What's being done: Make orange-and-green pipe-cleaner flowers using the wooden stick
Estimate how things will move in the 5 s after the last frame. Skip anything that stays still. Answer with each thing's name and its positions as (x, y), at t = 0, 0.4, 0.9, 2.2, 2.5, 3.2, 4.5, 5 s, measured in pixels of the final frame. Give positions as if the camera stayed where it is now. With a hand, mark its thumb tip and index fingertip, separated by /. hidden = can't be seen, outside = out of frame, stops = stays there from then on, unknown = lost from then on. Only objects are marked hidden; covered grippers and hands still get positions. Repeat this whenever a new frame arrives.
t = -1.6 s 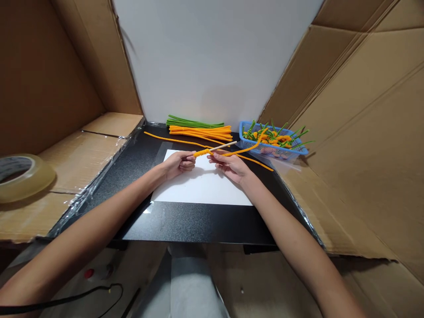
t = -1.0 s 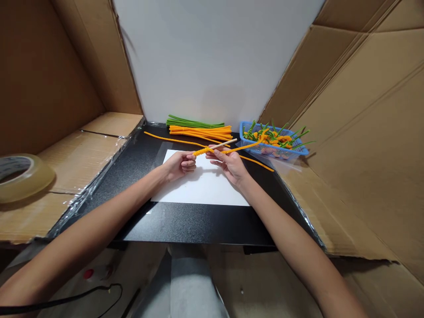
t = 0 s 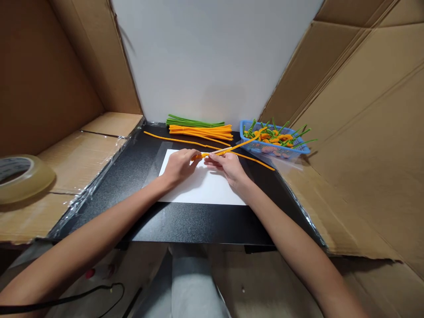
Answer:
thin wooden stick: (213, 154) (213, 151) (213, 148) (212, 147) (214, 145) (222, 181) (214, 150) (219, 175)
long orange pipe cleaner pair: (235, 147) (263, 165) (249, 157) (251, 166) (251, 165) (232, 153) (242, 156) (241, 150)
left hand: (199, 158)/(200, 158) (200, 166)/(202, 168) (203, 160)/(201, 161) unknown
right hand: (208, 154)/(208, 155) (208, 155)/(208, 159) (207, 153)/(207, 153) (209, 154)/(210, 152) (210, 154)/(213, 153) (209, 175)/(210, 170) (208, 159)/(209, 155) (209, 163)/(210, 161)

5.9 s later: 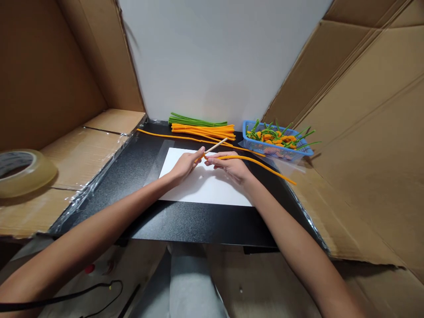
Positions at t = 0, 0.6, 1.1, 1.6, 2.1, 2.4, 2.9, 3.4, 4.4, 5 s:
thin wooden stick: (213, 148) (209, 143) (211, 141) (210, 146) (212, 153) (205, 157) stops
long orange pipe cleaner pair: (250, 160) (251, 156) (247, 160) (252, 168) (259, 173) (255, 174) (258, 181) (262, 183) (258, 163) (257, 179)
left hand: (206, 148)/(195, 164) (207, 146)/(194, 161) (205, 143)/(198, 165) (209, 153)/(209, 153) (210, 162)/(205, 163) (208, 160)/(205, 164) (207, 155)/(205, 162) (209, 157)/(204, 164) (206, 156)/(201, 159) (208, 158)/(206, 157)
right hand: (207, 160)/(206, 159) (214, 152)/(212, 149) (208, 154)/(212, 152) (210, 151)/(213, 152) (207, 154)/(210, 156) (208, 153)/(209, 155) (209, 154)/(209, 151) (208, 154)/(208, 148) (206, 154)/(210, 152) (208, 153)/(213, 151)

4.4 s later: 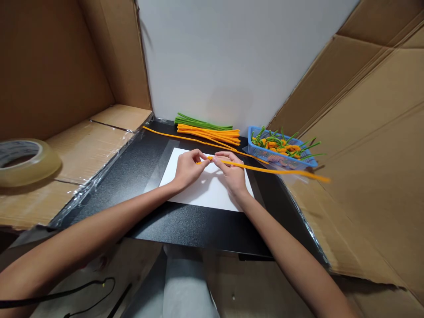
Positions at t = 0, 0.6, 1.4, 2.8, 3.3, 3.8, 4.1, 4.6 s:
long orange pipe cleaner pair: (264, 170) (261, 187) (261, 189) (246, 167) (260, 176) (259, 175) (263, 170) (265, 179)
right hand: (212, 157)/(216, 155) (214, 157)/(219, 155) (210, 159)/(215, 156) (212, 159)/(211, 163) stops

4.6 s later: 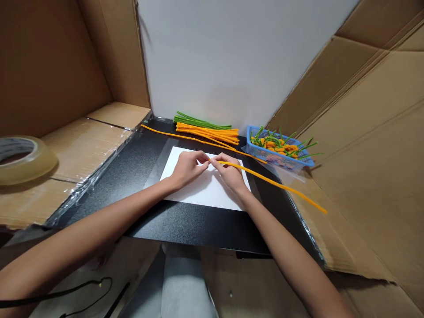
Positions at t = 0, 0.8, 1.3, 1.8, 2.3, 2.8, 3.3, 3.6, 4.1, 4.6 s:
thin wooden stick: (210, 163) (210, 167) (211, 165) (214, 168) (208, 169) (210, 171) (210, 170) (210, 171) (210, 180) (210, 175)
long orange pipe cleaner pair: (264, 178) (250, 201) (248, 212) (247, 156) (267, 165) (254, 151) (244, 151) (251, 199) (260, 210) (269, 197)
left hand: (209, 162)/(210, 163) (210, 166)/(209, 168) (205, 163)/(203, 169) (210, 166)/(206, 173) (209, 165)/(207, 168) (204, 166)/(204, 170) (204, 166)/(203, 169) (204, 167)/(206, 167) (206, 172)/(205, 172) (211, 169)/(208, 169)
right hand: (211, 159)/(211, 164) (211, 163)/(209, 165) (213, 161)/(210, 167) (211, 161)/(214, 170) (211, 162)/(209, 166) (211, 164)/(209, 166) (209, 165)/(209, 168) (209, 166)/(208, 169) (210, 171)/(206, 172) (211, 165)/(208, 168)

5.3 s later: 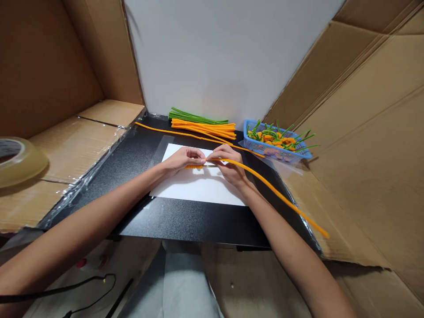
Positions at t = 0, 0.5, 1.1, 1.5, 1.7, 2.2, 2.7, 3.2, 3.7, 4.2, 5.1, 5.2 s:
thin wooden stick: (207, 166) (208, 165) (208, 166) (209, 165) (210, 163) (207, 158) (209, 162) (205, 158) (207, 150) (209, 146) (219, 169) (219, 173)
long orange pipe cleaner pair: (262, 179) (261, 178) (261, 183) (258, 185) (254, 183) (262, 179) (254, 149) (254, 171) (244, 148) (242, 150) (230, 150) (230, 150)
left hand: (207, 163)/(205, 162) (208, 161)/(204, 162) (208, 162)/(204, 164) (210, 160)/(206, 162) (211, 159)/(205, 160) (202, 153)/(203, 158) (204, 156)/(203, 157) (202, 161)/(204, 157) (207, 154)/(203, 151) (204, 154)/(200, 154) (213, 169)/(208, 165) (214, 173)/(209, 170)
right hand: (210, 158)/(206, 161) (210, 157)/(206, 158) (209, 159)/(205, 159) (208, 159)/(205, 158) (208, 157)/(204, 157) (209, 154)/(207, 156) (208, 156)/(208, 157) (207, 155)/(206, 158) (209, 151)/(209, 154) (206, 152)/(206, 156) (209, 167)/(208, 167) (210, 170)/(210, 170)

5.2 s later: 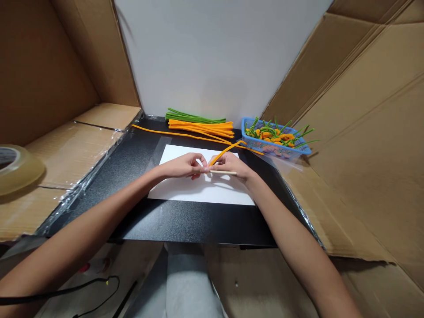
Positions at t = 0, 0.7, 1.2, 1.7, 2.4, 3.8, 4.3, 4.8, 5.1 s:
thin wooden stick: (217, 172) (215, 172) (207, 160) (206, 144) (211, 146) (207, 156) (213, 149) (220, 163) (222, 170)
long orange pipe cleaner pair: (227, 149) (240, 133) (270, 168) (270, 162) (263, 158) (253, 140) (254, 151) stops
left hand: (212, 173)/(207, 170) (211, 175)/(203, 178) (204, 162)/(200, 163) (204, 146)/(198, 155) (211, 148)/(200, 157) (200, 158)/(202, 152) (208, 152)/(200, 158) (216, 161)/(204, 167) (215, 161)/(203, 171)
right hand: (208, 170)/(208, 170) (209, 169)/(206, 167) (207, 159)/(206, 158) (208, 152)/(206, 152) (206, 159)/(206, 159) (205, 157)/(205, 159) (206, 160)/(206, 160) (217, 166)/(214, 164) (214, 167)/(215, 168)

